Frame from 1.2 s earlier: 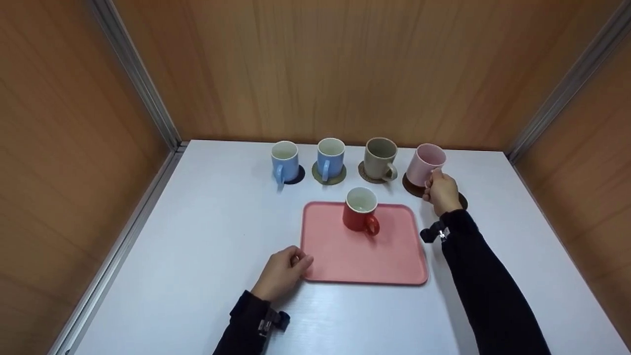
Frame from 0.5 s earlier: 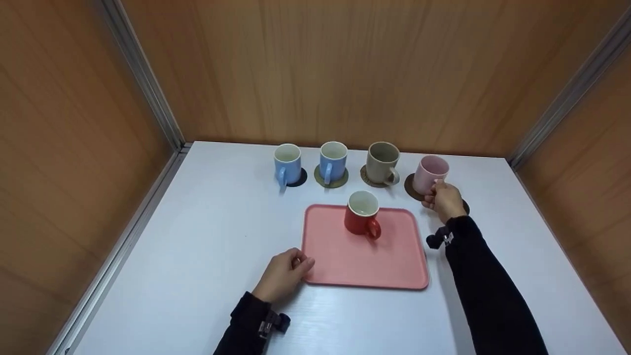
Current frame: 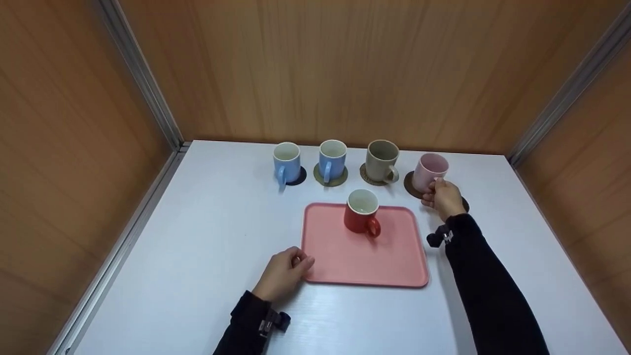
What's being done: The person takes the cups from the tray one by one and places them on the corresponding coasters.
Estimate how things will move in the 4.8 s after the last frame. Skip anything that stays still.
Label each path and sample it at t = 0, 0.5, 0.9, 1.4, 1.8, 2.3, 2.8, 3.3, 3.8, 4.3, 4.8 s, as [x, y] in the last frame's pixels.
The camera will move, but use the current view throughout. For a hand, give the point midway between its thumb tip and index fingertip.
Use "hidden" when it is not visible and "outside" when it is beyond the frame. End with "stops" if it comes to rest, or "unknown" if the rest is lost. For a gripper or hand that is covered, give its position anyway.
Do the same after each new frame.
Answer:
red mug with white inside: [361, 212] [361, 212] [361, 211] [366, 217] [375, 228] [379, 234] [381, 234] [383, 235] [385, 236] [386, 238] [403, 225]
right hand: [429, 183] [421, 186] [370, 227] [369, 235] [384, 246] [390, 250] [391, 253] [393, 254] [394, 255] [397, 257] [412, 248]

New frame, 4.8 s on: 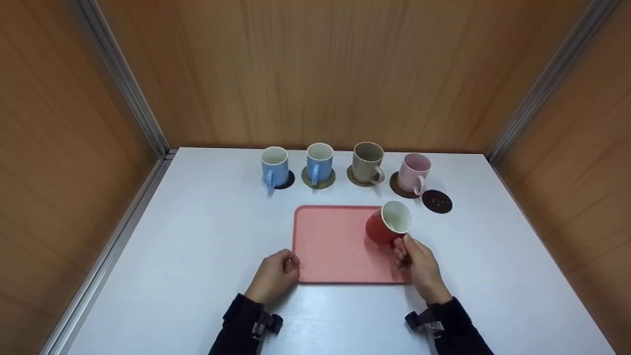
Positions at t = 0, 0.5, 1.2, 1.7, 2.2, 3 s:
red mug with white inside: [389, 223] [411, 206] [421, 200] [433, 198] [447, 195] [445, 184]
right hand: [399, 244] [418, 228] [425, 218] [438, 214] [450, 209] [447, 194]

